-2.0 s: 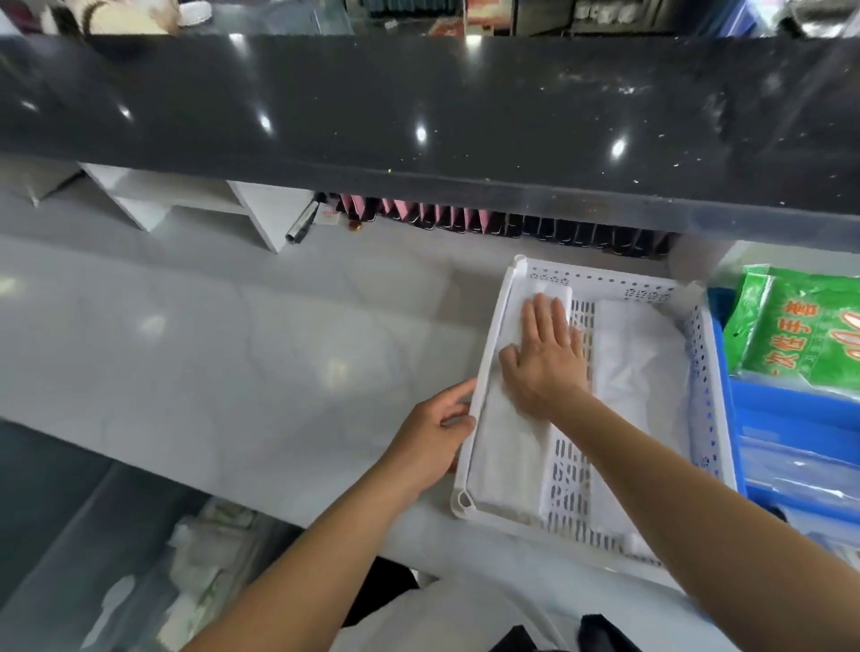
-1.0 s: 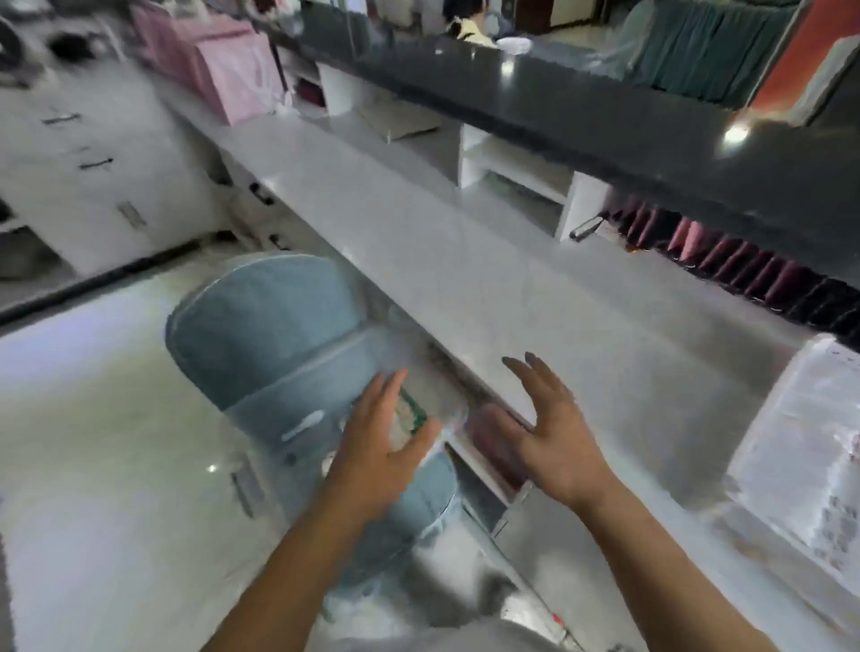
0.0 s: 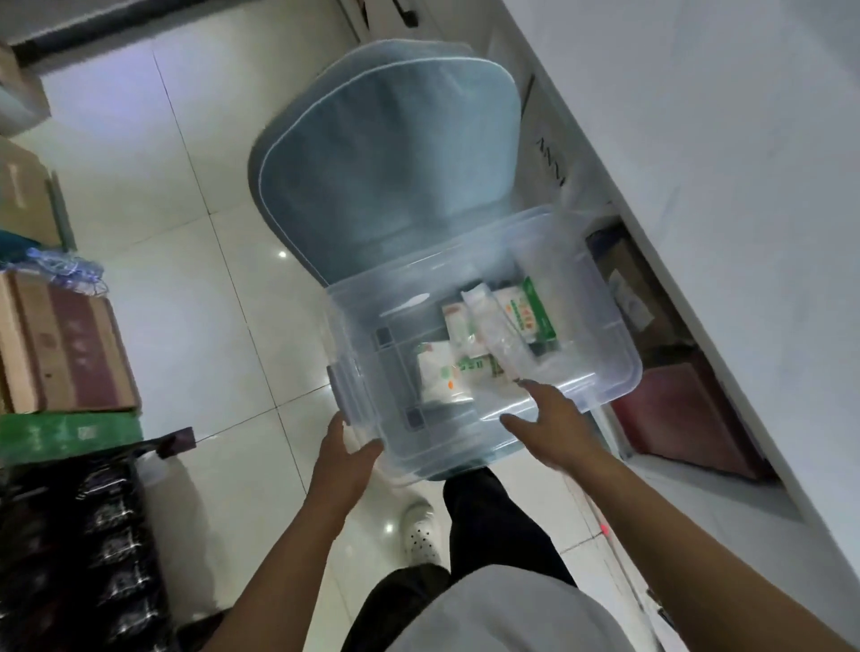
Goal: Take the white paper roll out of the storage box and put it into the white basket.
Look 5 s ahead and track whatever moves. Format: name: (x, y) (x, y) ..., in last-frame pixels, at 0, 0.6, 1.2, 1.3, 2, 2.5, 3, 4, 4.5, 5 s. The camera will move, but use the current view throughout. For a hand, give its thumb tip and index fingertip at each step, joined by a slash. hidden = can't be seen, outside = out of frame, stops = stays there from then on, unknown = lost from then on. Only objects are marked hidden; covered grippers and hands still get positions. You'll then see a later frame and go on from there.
thick bundle of clear plastic bags: (497, 329) (490, 322) (451, 338) (441, 346) (417, 400) (410, 408) (376, 408) outside outside outside
thin bundle of clear plastic bags: hidden hidden hidden hidden (514, 393) (507, 379) (492, 356) outside outside outside
left hand: (381, 438)/(349, 408) (370, 429)/(342, 404) (418, 354)/(415, 342) (425, 337)/(424, 330) (404, 383)/(402, 372) (393, 394)/(392, 380) (353, 398)/(357, 370) outside outside outside
right hand: (501, 417)/(518, 382) (502, 335)/(515, 327) (453, 351)/(453, 341) (441, 371)/(438, 357) (529, 391)/(516, 383) (519, 380)/(518, 379) (511, 345)/(510, 343) outside outside outside

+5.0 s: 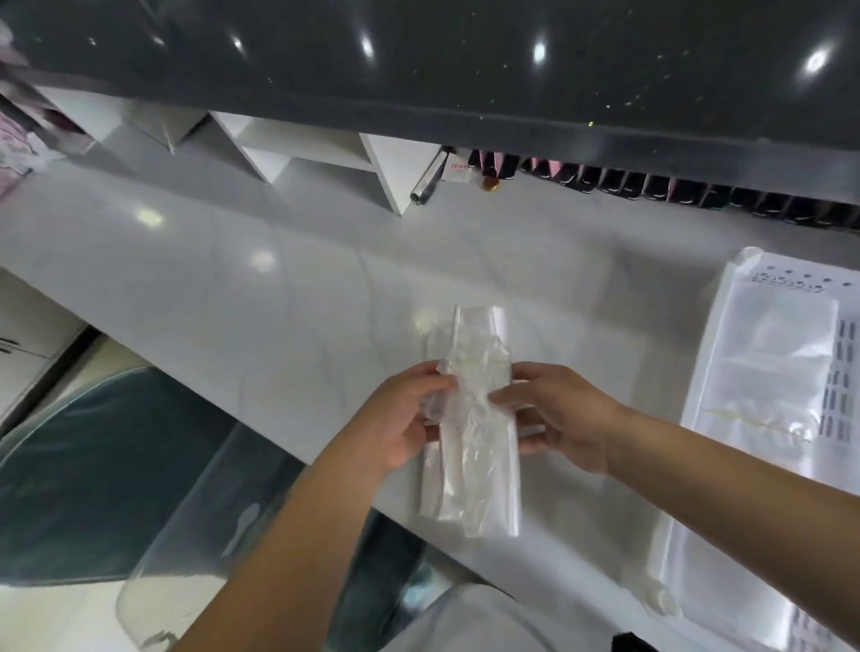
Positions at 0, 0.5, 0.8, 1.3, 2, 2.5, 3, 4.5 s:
thick bundle of clear plastic bags: (481, 419) (471, 418) (453, 425) (437, 431) (491, 530) outside hidden outside
thin bundle of clear plastic bags: (441, 437) (440, 434) (431, 435) (430, 444) (449, 595) outside hidden outside
left hand: (463, 387)/(473, 370) (436, 418)/(446, 407) (436, 401)/(446, 397) (427, 440)/(433, 403) (467, 558)/(494, 481) outside unknown
right hand: (488, 404)/(477, 387) (459, 398)/(483, 363) (443, 391)/(455, 373) (474, 411)/(470, 398) (485, 638)/(507, 556) outside unknown

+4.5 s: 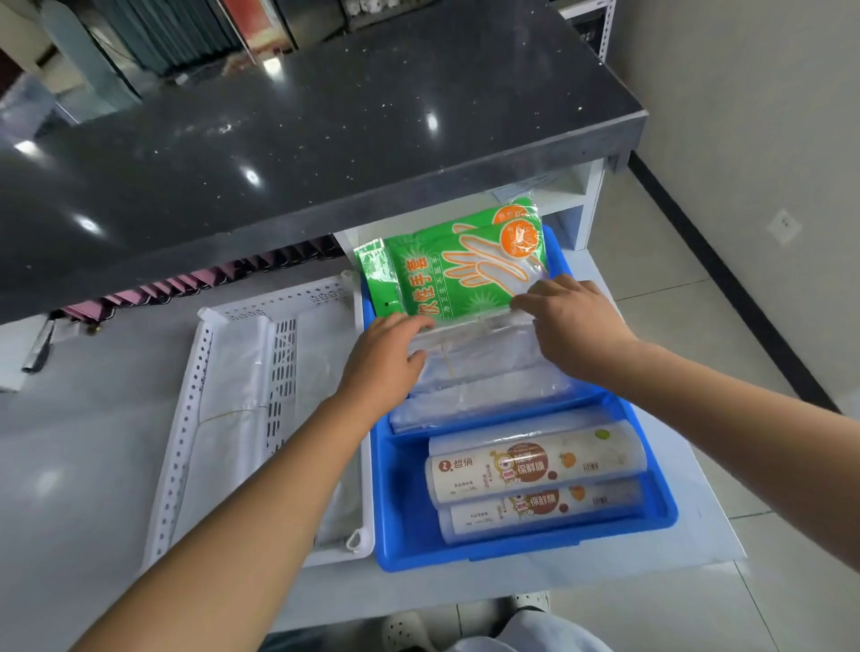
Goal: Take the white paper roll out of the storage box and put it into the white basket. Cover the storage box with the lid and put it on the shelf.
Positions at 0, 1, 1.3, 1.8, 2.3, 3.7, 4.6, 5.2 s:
thick bundle of clear plastic bags: (477, 347) (485, 330) stops
thin bundle of clear plastic bags: (477, 347) (485, 330) stops
left hand: (419, 352)/(432, 322) (398, 422)/(375, 358) outside/(138, 635) outside outside outside outside outside
right hand: (545, 317)/(511, 298) (478, 394)/(481, 336) outside/(239, 581) outside outside outside outside unknown

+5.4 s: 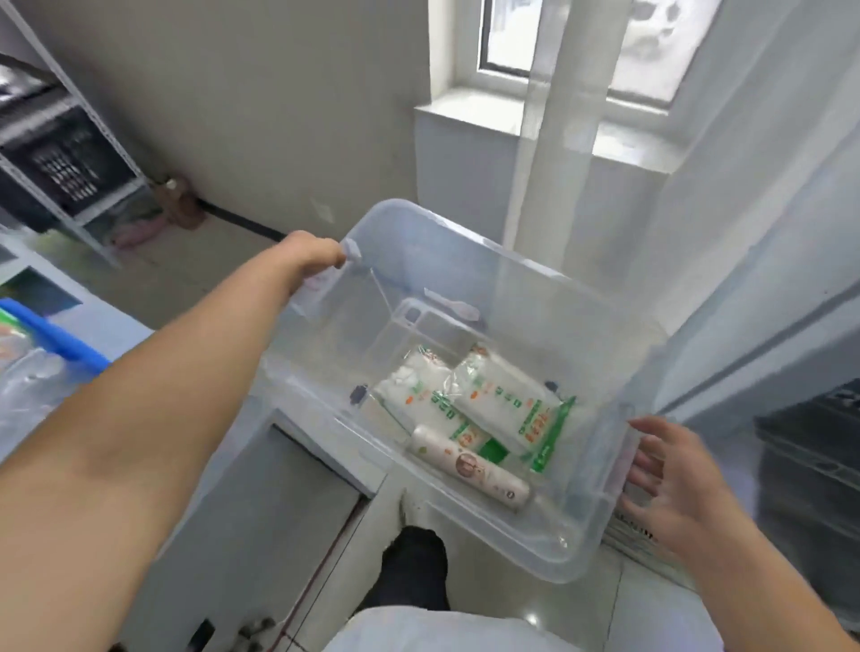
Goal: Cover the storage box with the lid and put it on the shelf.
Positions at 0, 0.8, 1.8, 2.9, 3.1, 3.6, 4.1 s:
clear plastic storage box: (460, 390) (310, 226) (77, 132) outside outside outside outside
left hand: (343, 266)/(334, 271) (198, 218)/(191, 237) outside outside outside outside outside
right hand: (625, 431)/(610, 435) (366, 152)/(374, 156) (77, 48)/(85, 55) outside outside outside outside

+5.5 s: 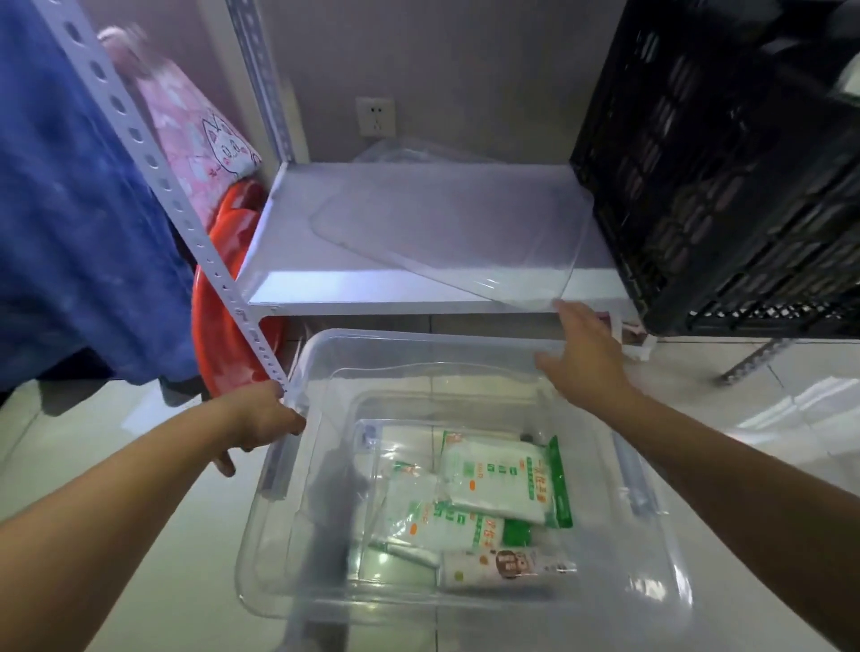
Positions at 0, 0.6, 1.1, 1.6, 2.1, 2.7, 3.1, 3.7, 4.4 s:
clear plastic storage box: (457, 491) (459, 495) (459, 495) (459, 495) (459, 495) (459, 495) (448, 499) (467, 499) (524, 303)
clear plastic box lid: (457, 226) (476, 228) (536, 161) (489, 500) (456, 474) (456, 477) (453, 486) (474, 485) (533, 250)
left hand: (301, 424)/(287, 394) (254, 439)/(258, 375) (256, 209)/(163, 151) (289, 365)/(278, 369) (311, 373)/(293, 369) (303, 447)/(271, 413) (284, 458)/(271, 426) (265, 594)/(276, 544) (158, 437)/(196, 392)
right hand: (540, 357)/(560, 310) (582, 300)/(572, 295) outside (690, 342)/(693, 351) (609, 375)/(604, 344) (625, 464)/(645, 440) (618, 454)/(632, 447) (658, 613)/(651, 579) (825, 422)/(849, 371)

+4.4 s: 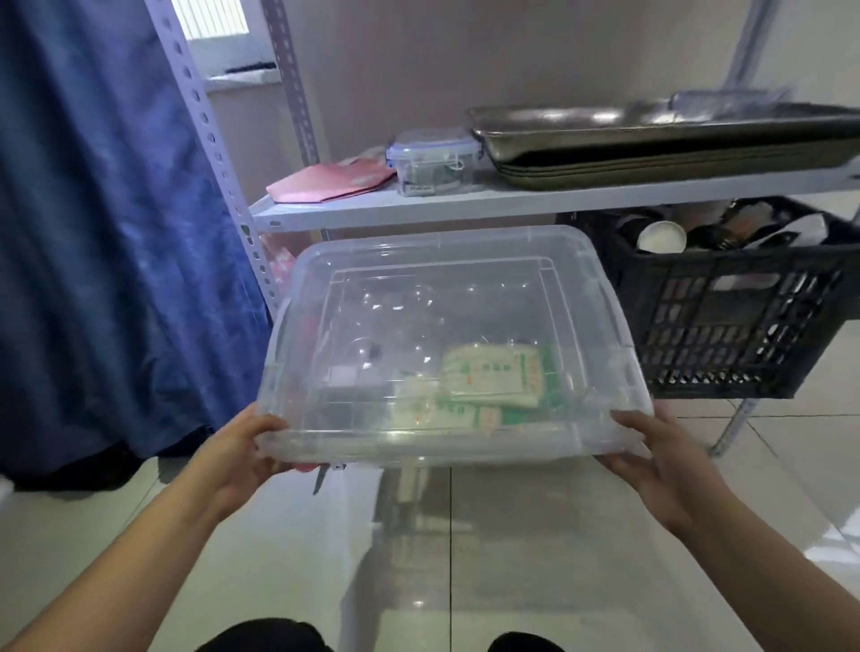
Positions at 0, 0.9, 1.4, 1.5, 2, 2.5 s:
clear plastic storage box: (453, 363) (440, 331) (441, 308) (440, 307) (442, 304) (447, 297)
clear plastic box lid: (453, 339) (441, 273) (442, 253) (441, 251) stops
left hand: (289, 427)/(301, 414) (338, 334)/(314, 303) (342, 302)/(344, 280) (338, 293)/(340, 273) (354, 284)/(351, 262) (366, 319)/(359, 260)
right hand: (610, 416)/(613, 388) (554, 317)/(562, 304) (533, 298)/(537, 252) (521, 294)/(525, 246) (531, 276)/(529, 237) (519, 317)/(528, 251)

